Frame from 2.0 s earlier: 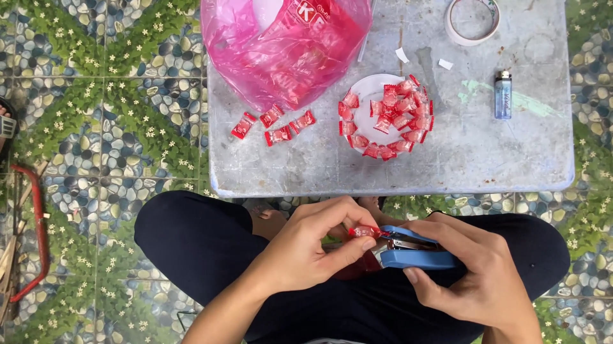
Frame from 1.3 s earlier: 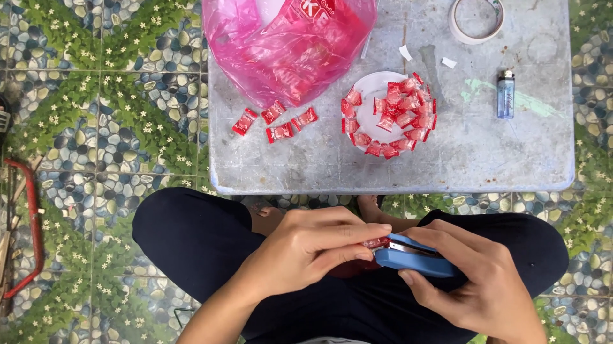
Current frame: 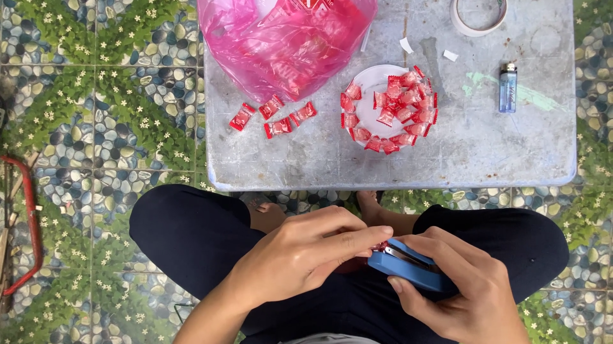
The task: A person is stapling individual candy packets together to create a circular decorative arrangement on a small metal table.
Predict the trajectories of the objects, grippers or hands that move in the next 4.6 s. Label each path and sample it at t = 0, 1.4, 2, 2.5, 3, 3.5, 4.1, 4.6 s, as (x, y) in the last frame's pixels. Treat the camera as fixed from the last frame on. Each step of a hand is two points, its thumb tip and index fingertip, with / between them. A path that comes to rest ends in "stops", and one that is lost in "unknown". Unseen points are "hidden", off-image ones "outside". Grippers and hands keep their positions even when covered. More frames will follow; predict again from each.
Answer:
blue stapler: (410, 267) (384, 263) (375, 269) (383, 268) (397, 246) (401, 244) (413, 258) (449, 215)
red candy packet: (379, 246) hidden hidden hidden (389, 231) (379, 227) (382, 246) (369, 224)
left hand: (359, 246)/(387, 231) (346, 215)/(365, 239) (354, 266)/(357, 256) (370, 262)/(378, 256) (388, 232)/(398, 222) (382, 230)/(390, 214) (381, 248)/(384, 236) (362, 218)/(374, 217)
right hand: (390, 278)/(399, 244) (368, 257)/(375, 239) (352, 266)/(380, 259) (363, 268)/(390, 262) (383, 252)/(392, 228) (388, 254)/(397, 224) (399, 263)/(406, 230) (470, 220)/(439, 193)

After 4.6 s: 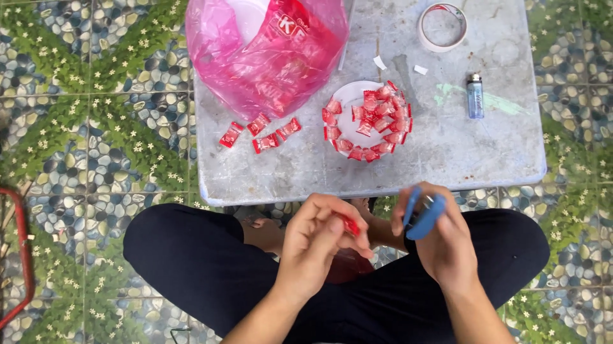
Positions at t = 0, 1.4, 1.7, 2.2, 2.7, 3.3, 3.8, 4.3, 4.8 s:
blue stapler: (422, 213) (429, 261) (428, 265) (428, 262) (428, 259) (425, 255) (426, 230) (434, 228) (398, 264)
left hand: (341, 219)/(353, 219) (426, 267)/(416, 252) (422, 267)/(417, 254) (420, 264)/(423, 252) (421, 260)/(417, 254) (416, 269)/(410, 261) (359, 235)/(366, 237) (96, 309)/(89, 316) (389, 293)/(372, 264)
right hand: (440, 216)/(412, 194) (436, 269)/(432, 244) (435, 271)/(429, 249) (435, 267)/(432, 244) (435, 264)/(434, 242) (433, 267)/(431, 240) (437, 240)/(437, 220) (443, 233)/(433, 219) (420, 275)/(407, 247)

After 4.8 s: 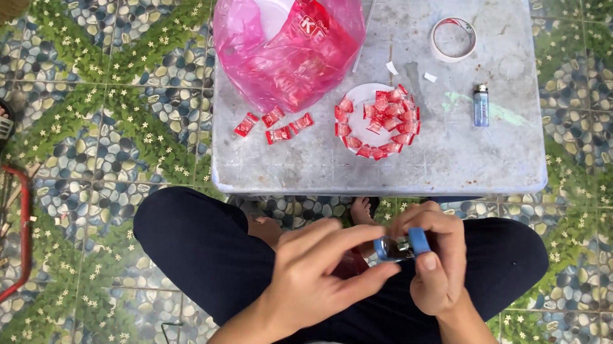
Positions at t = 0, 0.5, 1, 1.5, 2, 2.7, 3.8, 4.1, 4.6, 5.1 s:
blue stapler: (402, 246) (395, 250) (451, 253) (508, 248) (511, 253) (414, 238) (406, 224) (416, 224) (438, 236) (433, 243)
red candy packet: hidden hidden hidden hidden hidden hidden (341, 188) (362, 207) (375, 214) (383, 218)
left hand: (394, 265)/(379, 237) (390, 257)/(378, 240) (398, 267)/(391, 245) (414, 272)/(401, 233) (405, 255)/(405, 237) (394, 242)/(393, 227) (359, 195)/(347, 156) (371, 203)/(356, 192) (366, 210)/(365, 191) (367, 214)/(377, 205)
right hand: (423, 254)/(411, 232) (405, 259)/(402, 233) (507, 261)/(495, 236) (608, 265)/(588, 230) outside/(595, 238) (419, 247)/(417, 224) (373, 232)/(390, 204) (372, 215)/(378, 218) (391, 227)/(402, 218) (383, 224)/(388, 223)

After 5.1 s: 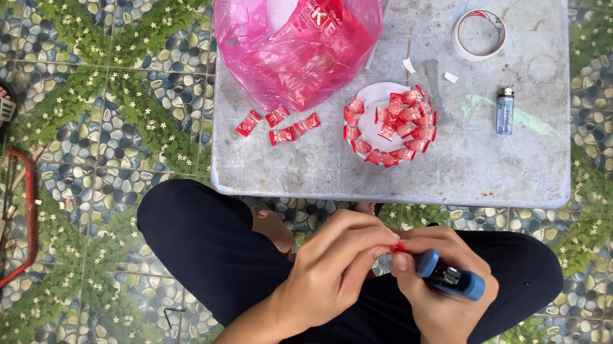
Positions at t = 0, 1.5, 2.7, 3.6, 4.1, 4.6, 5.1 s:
blue stapler: (450, 275) (407, 258) (396, 278) (399, 276) (401, 278) (388, 272) (382, 241)
red candy packet: (397, 247) (362, 238) (369, 252) (378, 257) (371, 246) (364, 235) (357, 225)
left hand: (380, 246)/(392, 236) (367, 237)/(378, 240) (369, 263)/(360, 246) (356, 260)/(376, 242) (363, 267)/(380, 245) (356, 235)/(356, 246) (353, 223)/(373, 215)
right hand: (395, 250)/(401, 248) (409, 277)/(399, 231) (369, 301)/(395, 251) (374, 296)/(396, 248) (376, 291)/(397, 247) (363, 271)/(382, 243) (364, 251)/(384, 219)

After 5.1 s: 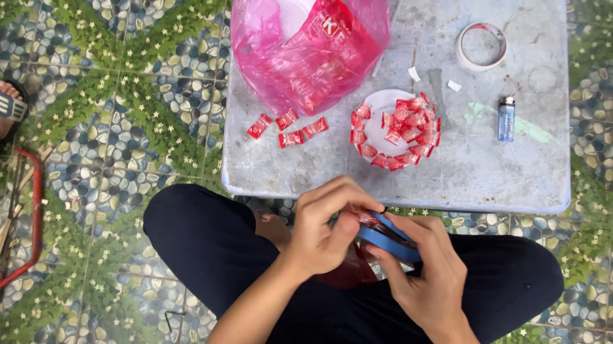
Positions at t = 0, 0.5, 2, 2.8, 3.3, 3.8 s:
blue stapler: (388, 238) (432, 216) (417, 242) (424, 68) (418, 73) (418, 76)
red candy packet: (366, 219) (337, 196) (374, 220) (406, 86) (402, 94) (402, 94)
left hand: (363, 215)/(380, 210) (329, 177)/(337, 169) (362, 211)/(365, 213) (300, 167)/(305, 163) (307, 165)/(313, 163) (310, 167)/(313, 164)
right hand: (370, 247)/(390, 216) (427, 233)/(431, 199) (381, 227)/(386, 231) (411, 83)/(415, 78) (407, 89)/(407, 83) (407, 91)/(404, 83)

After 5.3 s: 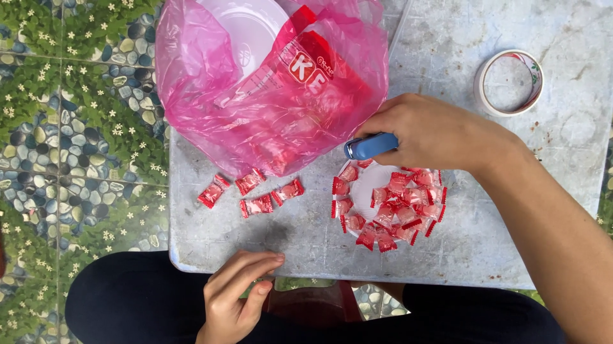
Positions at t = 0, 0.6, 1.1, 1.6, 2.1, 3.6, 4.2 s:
blue stapler: (372, 146) (378, 135) (569, 253) outside outside outside outside
red candy packet: (287, 191) (287, 191) (288, 189) outside outside outside outside
left hand: (267, 284)/(278, 263) (261, 279)/(272, 260) (287, 209)/(271, 194) outside outside outside outside
right hand: (374, 158)/(362, 155) (371, 152)/(356, 136) (543, 274)/(537, 223) outside outside outside outside

